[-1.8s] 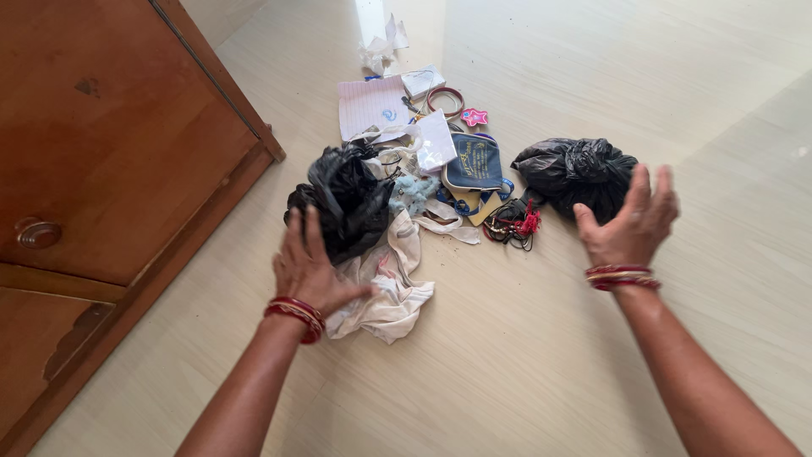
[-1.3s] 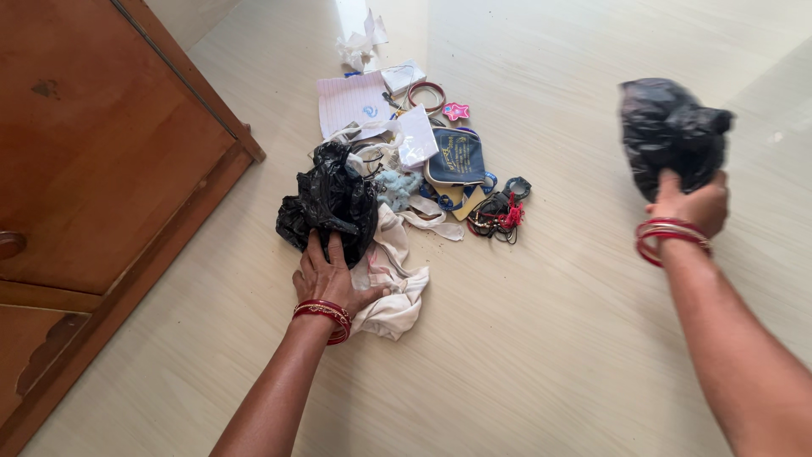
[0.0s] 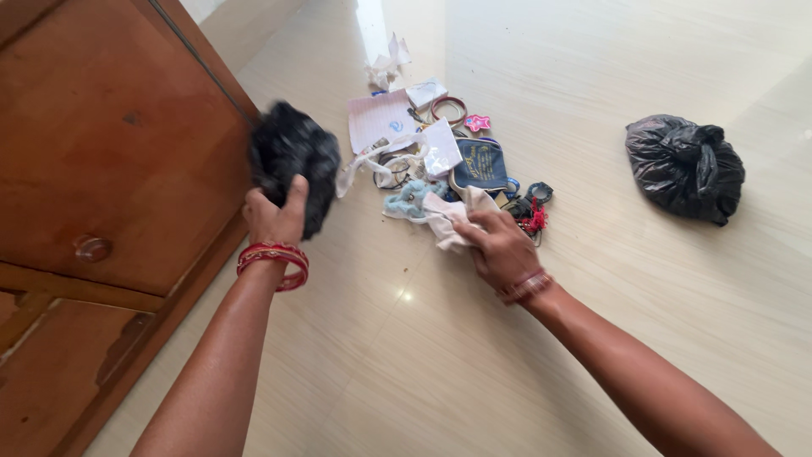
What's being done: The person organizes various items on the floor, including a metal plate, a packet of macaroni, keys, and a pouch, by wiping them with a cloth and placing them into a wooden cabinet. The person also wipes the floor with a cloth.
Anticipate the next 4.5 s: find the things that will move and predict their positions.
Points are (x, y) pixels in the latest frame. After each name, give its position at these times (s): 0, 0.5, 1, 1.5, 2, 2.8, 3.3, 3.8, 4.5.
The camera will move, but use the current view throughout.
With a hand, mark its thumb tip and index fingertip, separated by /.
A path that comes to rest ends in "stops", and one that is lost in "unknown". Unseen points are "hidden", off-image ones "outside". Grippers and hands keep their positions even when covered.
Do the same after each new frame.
crumpled open black plastic bag: (294, 163) (324, 166) (327, 181) (365, 140) stops
white wiping cloth: (459, 218) (524, 212) (372, 304) (226, 412) (238, 260) (368, 197) (479, 98) (518, 85) (460, 286)
left hand: (306, 179)/(262, 185) (354, 207)/(288, 158) (311, 230)/(294, 181) (206, 251)/(202, 216) (129, 354)/(123, 324) (211, 297)/(214, 274) (369, 251)/(269, 151) (432, 249)/(412, 200) (302, 314)/(310, 292)
right hand: (469, 245)/(457, 228) (523, 230)/(533, 216) (406, 314)/(387, 305) outside/(217, 450) (253, 269)/(246, 256) (393, 199)/(386, 185) (491, 105)/(487, 88) (588, 44)/(578, 33) (474, 318)/(455, 297)

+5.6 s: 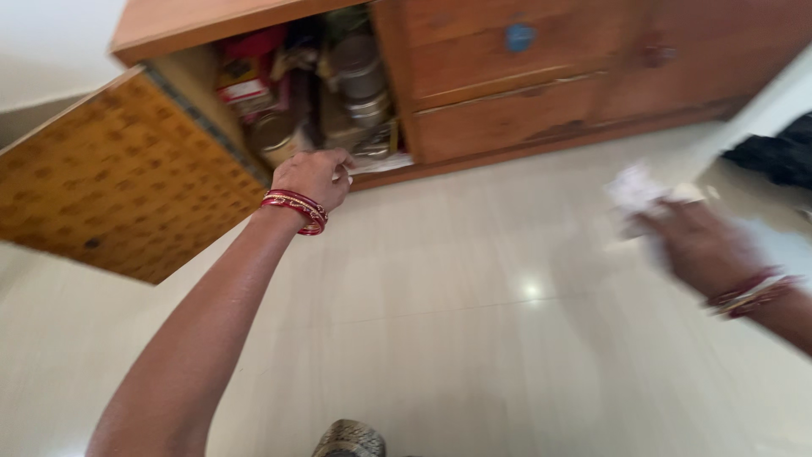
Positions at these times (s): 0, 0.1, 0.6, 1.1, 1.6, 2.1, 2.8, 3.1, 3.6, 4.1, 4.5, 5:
white wiping cloth: (644, 197) (496, 227) (229, 288) (442, 168) (416, 291) (638, 189) (560, 152) (754, 163) (735, 219) outside (795, 305) (760, 304)
left hand: (347, 181)/(352, 168) (309, 189)/(316, 177) (259, 198)/(269, 193) (320, 198)/(332, 194) (405, 201)/(416, 193) (438, 201)/(446, 199) (511, 208)/(522, 205) (539, 207)/(548, 205) (568, 233)/(577, 231) (589, 236)/(601, 235) (574, 236)/(589, 234) (308, 193)/(321, 174)
right hand: (662, 236)/(637, 219) (534, 267)/(511, 256) (264, 335)/(250, 323) (463, 193)/(461, 175) (449, 352)/(434, 326) (638, 230)/(636, 212) (555, 198)/(551, 187) (757, 209)/(749, 181) (722, 273)/(716, 243) (807, 308)/(795, 281) (786, 311)/(788, 281) (537, 274)/(519, 262)

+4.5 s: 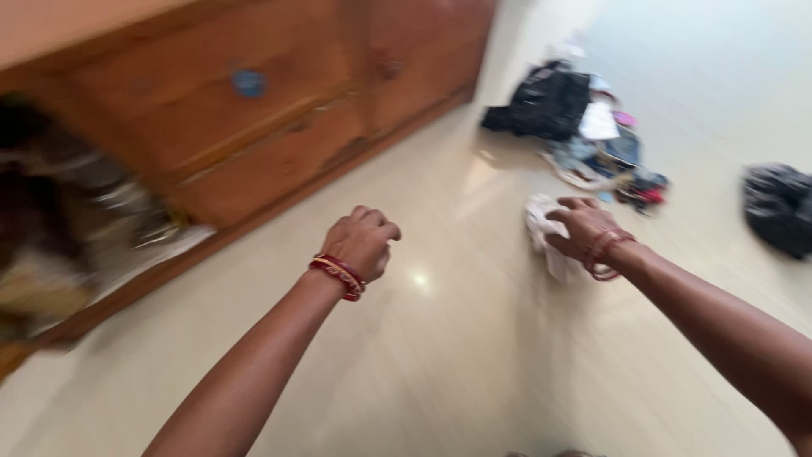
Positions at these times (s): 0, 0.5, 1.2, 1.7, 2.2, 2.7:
white wiping cloth: (549, 235) (504, 262) hidden hidden hidden hidden
left hand: (382, 247)/(393, 240) (32, 337)/(47, 304) outside (13, 295)/outside (18, 302)/outside (22, 307)/outside
right hand: (551, 237)/(545, 215) (347, 308)/(327, 302) (47, 273)/(27, 251) outside outside outside

